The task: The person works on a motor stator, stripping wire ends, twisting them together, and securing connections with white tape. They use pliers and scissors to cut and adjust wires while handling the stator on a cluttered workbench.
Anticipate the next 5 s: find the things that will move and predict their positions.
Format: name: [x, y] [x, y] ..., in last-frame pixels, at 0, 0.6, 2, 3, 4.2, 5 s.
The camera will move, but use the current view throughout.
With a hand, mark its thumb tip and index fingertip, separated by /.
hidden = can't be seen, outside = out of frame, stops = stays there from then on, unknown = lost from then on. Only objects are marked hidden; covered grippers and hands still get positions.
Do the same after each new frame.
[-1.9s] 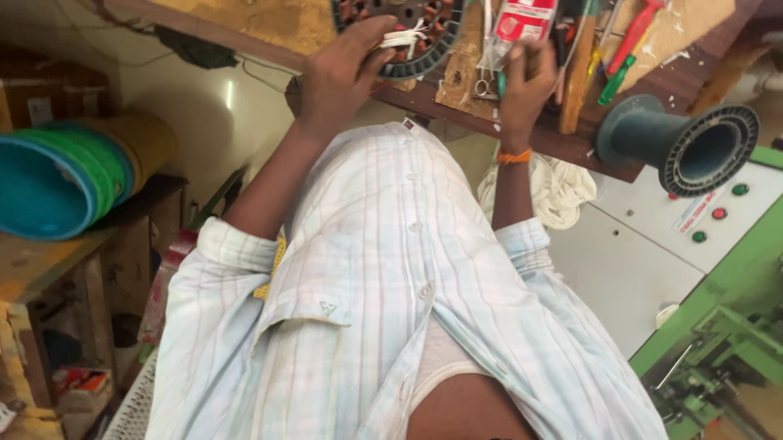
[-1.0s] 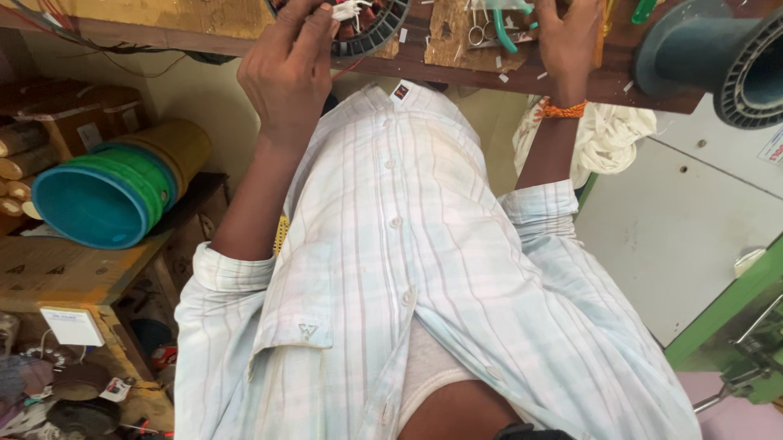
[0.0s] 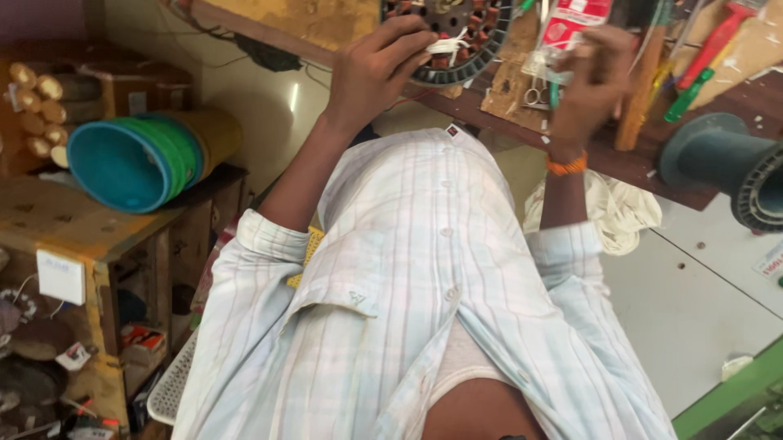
white cable tie: hidden [453, 89] [452, 81] [444, 62] outside outside
coloured lead wires with white sleeves: [445, 45] [457, 45] [459, 46] [452, 38] [441, 27] [449, 26]
left hand: [428, 55]/[429, 38] [441, 51]/[444, 28] [441, 54]/[440, 39] [429, 50]/[437, 30] [434, 42]/[419, 25] [437, 30]/[426, 20]
right hand: [583, 42]/[585, 34] [455, 129]/[459, 126] [461, 114]/[460, 109] [449, 88]/[452, 83] outside outside

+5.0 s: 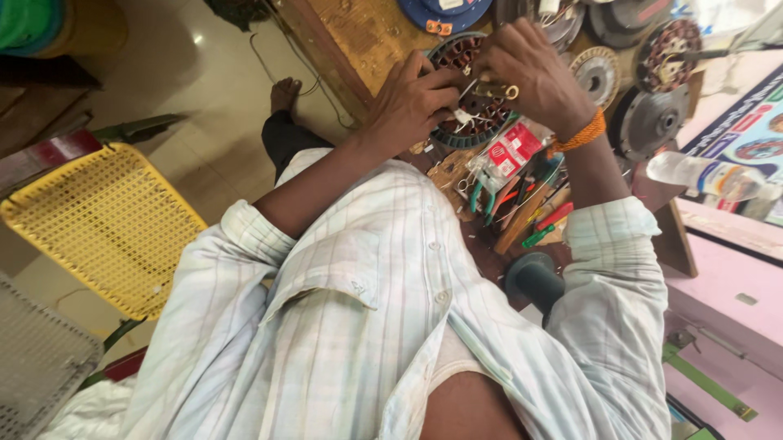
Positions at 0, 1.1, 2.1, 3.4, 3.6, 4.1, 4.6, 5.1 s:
white cable tie: [467, 88] hidden hidden hidden hidden hidden hidden [454, 133]
right hand: [478, 77]/[485, 65] [486, 117]/[479, 106] [471, 113]/[473, 103] [477, 111]/[477, 104] [472, 110]/[472, 105] [454, 132]/[457, 121] [517, 117]/[513, 119] [468, 129]/[485, 112]

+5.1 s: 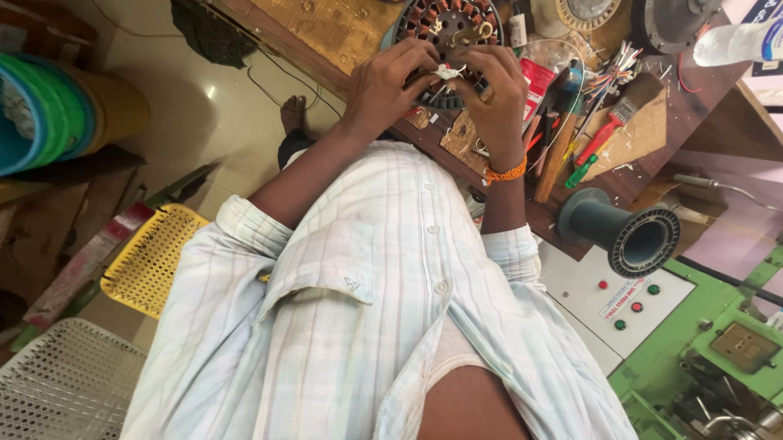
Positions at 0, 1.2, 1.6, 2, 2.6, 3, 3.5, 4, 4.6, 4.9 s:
white cable tie: [438, 93] hidden [456, 66] [456, 67] [456, 61] [466, 52] [466, 70] [470, 70] [474, 70] [454, 66]
coloured lead wires with white sleeves: [447, 72] [449, 77] [445, 78] [434, 74] hidden hidden hidden [437, 76] [438, 93] [437, 92]
right hand: [453, 84]/[463, 61] [463, 54]/[467, 50] [460, 92]/[471, 74] [449, 84]/[454, 77] [440, 80]/[456, 63] [443, 65]/[453, 69] [456, 65]/[455, 70] [488, 125]/[484, 125] [500, 112]/[497, 104] [449, 72]/[457, 70]

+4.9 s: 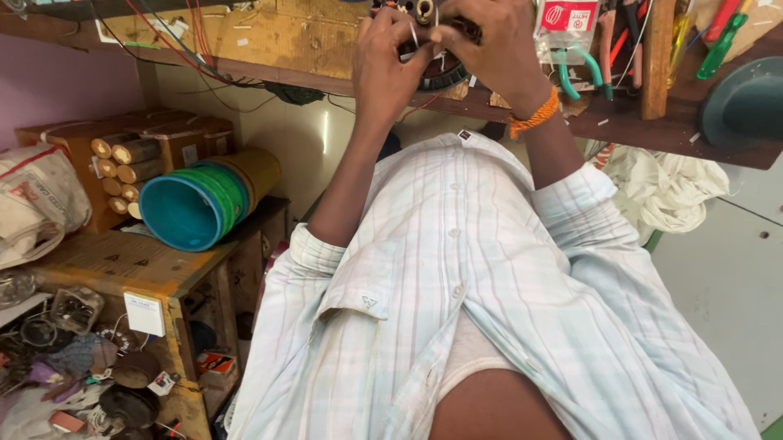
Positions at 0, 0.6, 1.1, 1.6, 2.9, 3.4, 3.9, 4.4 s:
steel scissors: [531, 68] [531, 68] [531, 68] [525, 60] [417, 97] [442, 93] [450, 107] [468, 101]
coloured lead wires with white sleeves: [437, 52] [430, 54] [416, 47] [410, 52] [409, 45] [407, 50] stops
left hand: [437, 44]/[426, 35] [426, 56]/[424, 37] [413, 33]/[403, 27] [405, 34]/[398, 28] [391, 60]/[389, 57] [386, 79]/[388, 76] [435, 58]/[436, 43] [413, 64]/[415, 53]
right hand: [436, 27]/[445, 17] [480, 10]/[487, 27] [540, 65]/[550, 46] [534, 65]/[553, 27] [457, 107]/[437, 96] [483, 96]/[466, 86] [467, 111]/[447, 91] [468, 106]/[448, 91]

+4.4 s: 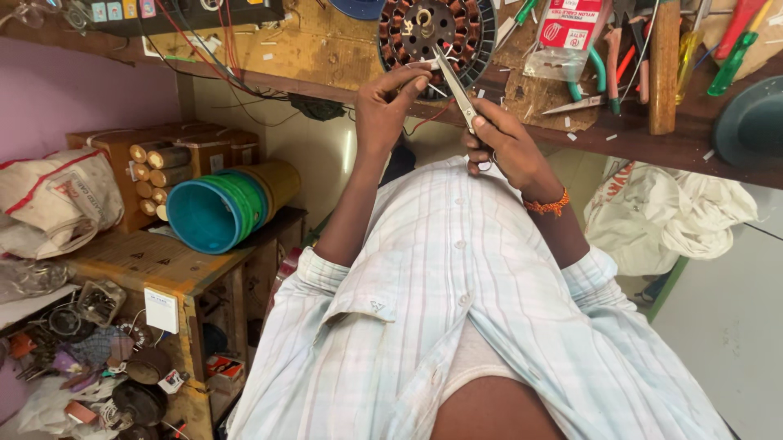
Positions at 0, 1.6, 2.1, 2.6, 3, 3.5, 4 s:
steel scissors: [464, 103] [362, 139] [430, 123] [422, 159] [454, 140] [481, 146] [531, 157]
coloured lead wires with white sleeves: [420, 66] [410, 75] [410, 75] [416, 68] [400, 72] [399, 68] [452, 48]
left hand: [424, 80]/[426, 71] [374, 57]/[354, 63] [363, 110]/[369, 95] [415, 9]/[401, 4] [384, 58]/[354, 55] [379, 85]/[385, 60] [407, 51]/[425, 30]
right hand: [475, 119]/[457, 105] [458, 135]/[452, 108] [523, 111]/[510, 99] [503, 137]/[501, 117] [501, 133]/[503, 128] [501, 138]/[508, 132] [502, 146]/[500, 133]

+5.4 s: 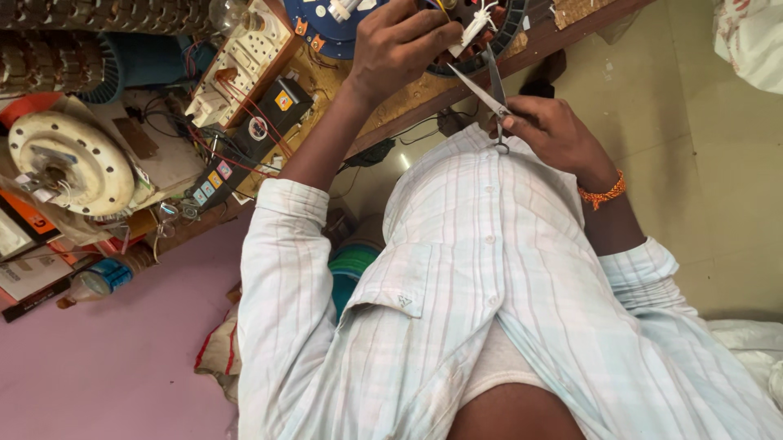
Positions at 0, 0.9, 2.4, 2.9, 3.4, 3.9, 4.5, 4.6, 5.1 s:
steel scissors: [495, 105] [512, 103] [506, 95] [508, 96] [501, 97] stops
left hand: [455, 45]/[459, 27] [461, 52]/[458, 34] [456, 71]/[453, 55] [458, 73]/[452, 54] [455, 67]/[457, 56] [446, 70]/[443, 50] [454, 71]/[448, 50] [449, 70]/[445, 52] [447, 63]/[446, 49]
right hand: [503, 120]/[502, 120] [517, 116]/[507, 109] [520, 107]/[500, 81] [520, 106]/[499, 85] [512, 117]/[500, 82] [515, 118]/[499, 85] stops

